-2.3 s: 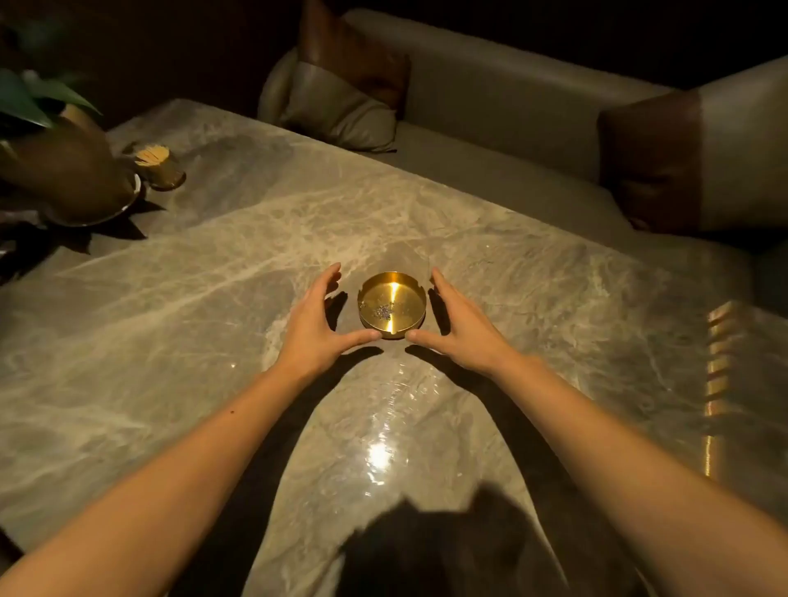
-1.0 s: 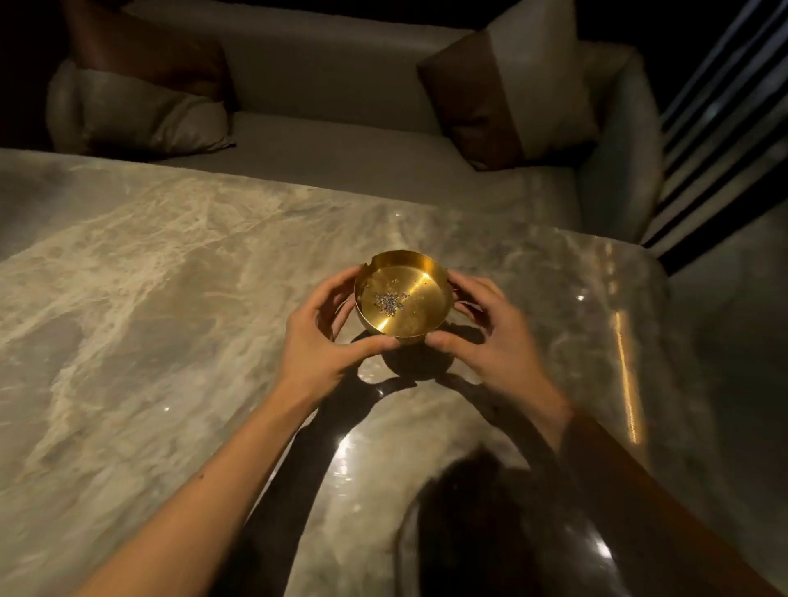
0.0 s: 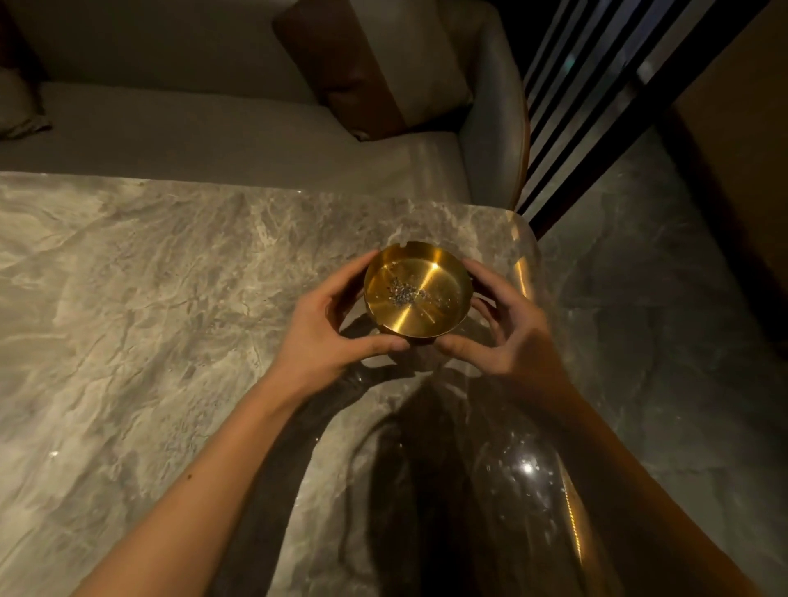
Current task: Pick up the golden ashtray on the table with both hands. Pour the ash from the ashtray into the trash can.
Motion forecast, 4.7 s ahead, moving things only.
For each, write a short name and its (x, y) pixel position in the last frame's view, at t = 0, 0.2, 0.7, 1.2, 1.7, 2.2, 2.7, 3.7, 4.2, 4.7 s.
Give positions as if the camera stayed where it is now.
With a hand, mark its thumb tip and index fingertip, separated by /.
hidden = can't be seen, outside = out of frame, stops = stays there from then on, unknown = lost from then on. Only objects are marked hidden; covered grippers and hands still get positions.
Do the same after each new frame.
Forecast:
round golden ashtray: (417, 291) (438, 296) (640, 314) (669, 376) (588, 423) (547, 449) (526, 442) (517, 438) stops
left hand: (407, 352)/(382, 254) (428, 352)/(405, 261) (617, 361)/(585, 296) (667, 401)/(646, 360) (592, 435)/(582, 420) (550, 449)/(525, 448) (525, 432)/(505, 439) (519, 461)/(496, 424) (526, 459)/(502, 419) (530, 459)/(502, 417)
right hand: (437, 347)/(459, 264) (466, 350)/(484, 268) (675, 348)/(667, 295) (686, 398)/(678, 368) (601, 432)/(590, 418) (565, 447)/(557, 445) (539, 447)/(535, 444) (527, 447)/(525, 429) stops

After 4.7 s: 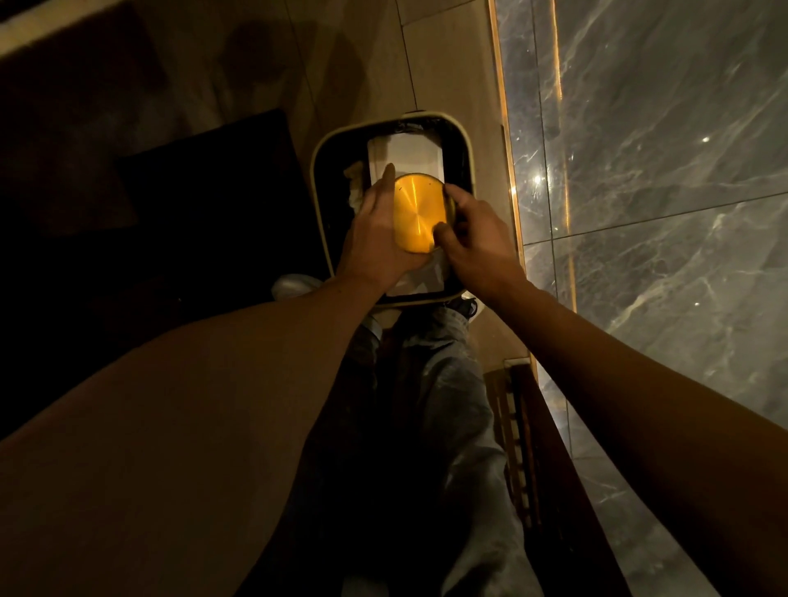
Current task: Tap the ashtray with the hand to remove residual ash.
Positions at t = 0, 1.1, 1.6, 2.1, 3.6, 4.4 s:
round golden ashtray: (419, 213) (411, 219) (413, 225) (412, 220) (405, 222) (412, 215)
left hand: (437, 255)/(389, 177) (435, 257)/(399, 192) (443, 260)/(405, 206) (439, 257)/(402, 192) (439, 261)/(403, 203) (442, 258)/(398, 189)
right hand: (437, 224)/(445, 185) (413, 226)/(406, 177) (420, 212)/(412, 157) (419, 230)/(408, 180) (410, 217)/(402, 165) (427, 208)/(434, 161)

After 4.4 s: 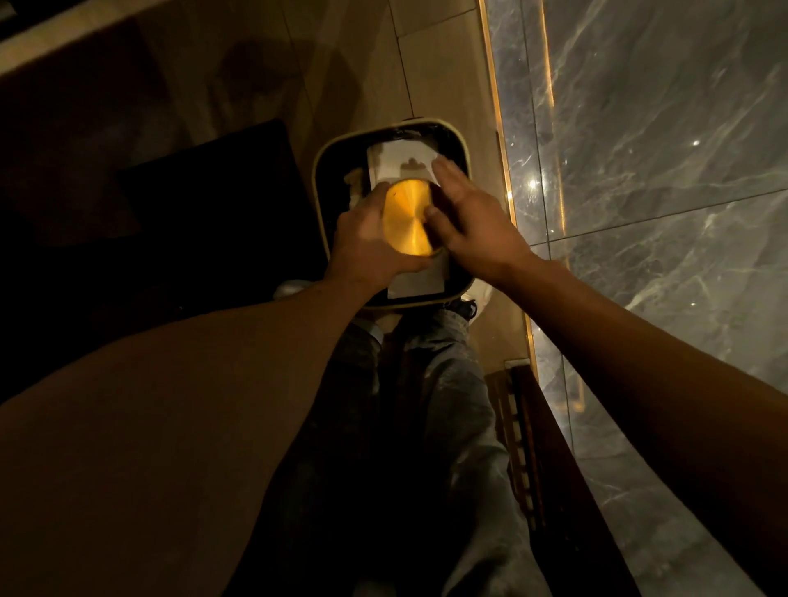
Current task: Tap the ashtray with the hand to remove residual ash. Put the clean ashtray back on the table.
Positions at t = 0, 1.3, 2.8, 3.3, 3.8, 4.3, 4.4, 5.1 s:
round golden ashtray: (412, 218) (475, 169) hidden hidden hidden hidden hidden outside
left hand: (442, 259)/(398, 193) (491, 160)/(411, 91) unknown
right hand: (427, 210)/(433, 165) (560, 130)/(556, 119) unknown

